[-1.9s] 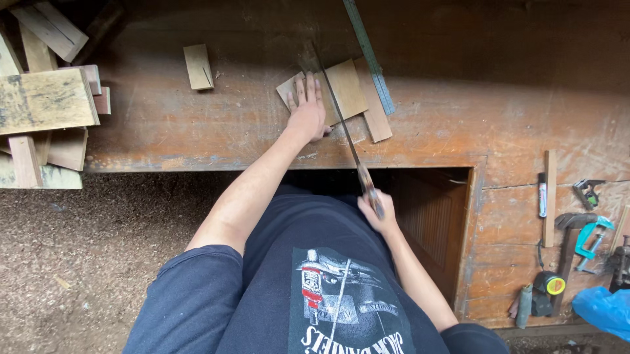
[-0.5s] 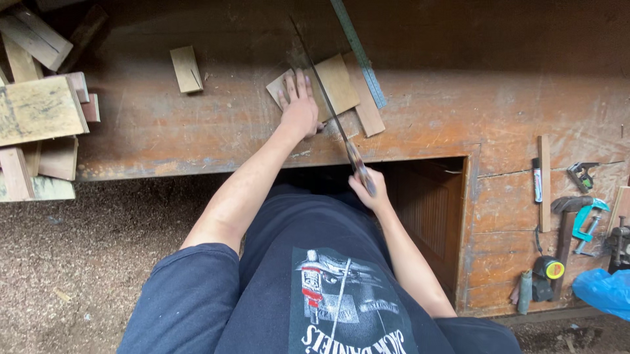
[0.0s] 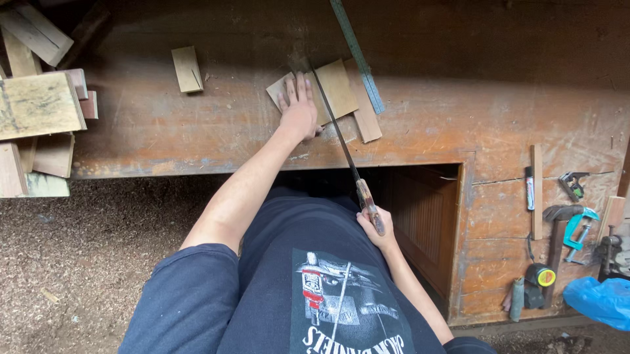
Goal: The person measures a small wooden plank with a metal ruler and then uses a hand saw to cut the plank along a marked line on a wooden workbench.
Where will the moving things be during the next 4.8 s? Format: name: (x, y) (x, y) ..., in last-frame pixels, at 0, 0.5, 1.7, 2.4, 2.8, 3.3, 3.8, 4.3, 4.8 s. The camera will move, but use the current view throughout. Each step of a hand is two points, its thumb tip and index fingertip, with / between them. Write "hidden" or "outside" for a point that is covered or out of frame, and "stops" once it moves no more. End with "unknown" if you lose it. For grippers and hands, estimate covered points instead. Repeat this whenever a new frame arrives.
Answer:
hand saw with wooden handle: (351, 164) (350, 163) (338, 127) (334, 123) (353, 166) (352, 157) (348, 158) (335, 131) (345, 153)
small light wooden plank: (328, 93) (328, 93) (330, 96) (326, 93) (327, 91) (318, 84) stops
left hand: (319, 132)/(304, 81) (320, 133)/(305, 81) (320, 133)/(304, 83) (320, 131)/(301, 80) (321, 130)/(302, 79) (320, 124)/(294, 71) (316, 127)/(289, 65) stops
right hand: (357, 214)/(367, 221) (357, 215)/(365, 220) (346, 179)/(355, 183) (344, 178)/(352, 183) (363, 219)/(373, 225) (366, 209)/(376, 211) (354, 214)/(363, 213) (344, 184)/(358, 191) (358, 207)/(372, 214)

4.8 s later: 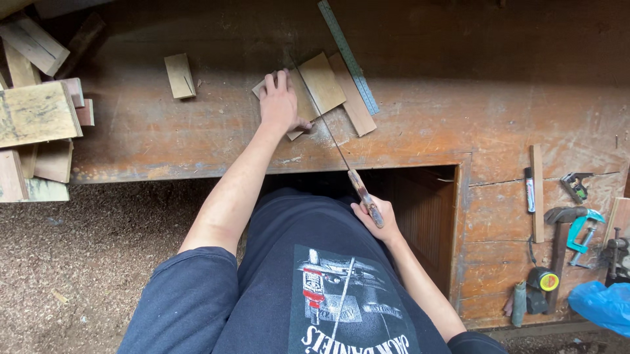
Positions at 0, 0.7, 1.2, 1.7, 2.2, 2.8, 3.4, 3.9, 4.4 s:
hand saw with wooden handle: (341, 153) (345, 162) (346, 157) (354, 151) (343, 153) (346, 147) (345, 145) (344, 112) (338, 146)
small light wooden plank: (312, 89) (319, 93) (321, 92) (323, 89) (321, 86) (321, 83) (324, 81) (317, 76) (319, 79)
left hand: (309, 128)/(283, 72) (309, 132)/(292, 70) (308, 130)/(297, 69) (310, 127)/(298, 64) (315, 126)/(295, 65) (314, 124)/(294, 64) (313, 119)/(292, 84) (313, 116)/(293, 58) (313, 115)/(291, 57)
right hand: (354, 207)/(369, 214) (353, 209)/(368, 216) (355, 209)/(368, 219) (367, 206)/(381, 215) (354, 206)/(363, 215) (360, 204)/(371, 214) (351, 203)/(361, 212) (337, 184)/(347, 198) (342, 192)/(350, 202)

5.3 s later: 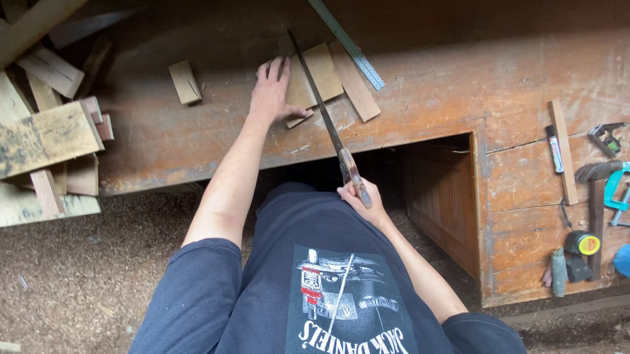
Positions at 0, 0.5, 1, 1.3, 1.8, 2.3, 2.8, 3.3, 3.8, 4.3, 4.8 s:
hand saw with wooden handle: (333, 133) (328, 135) (327, 136) (323, 130) (324, 134) (329, 157) (324, 123) (327, 150) (322, 133) (326, 151) (328, 138)
right hand: (340, 190)/(353, 196) (331, 187)/(346, 193) (329, 187)/(339, 195) (323, 184)/(334, 194) (321, 182)/(332, 191) (329, 206)/(339, 214) (326, 178)/(337, 186) (327, 203)/(337, 211) (323, 187)/(333, 196) (327, 202)/(337, 210) (332, 193)/(344, 200)

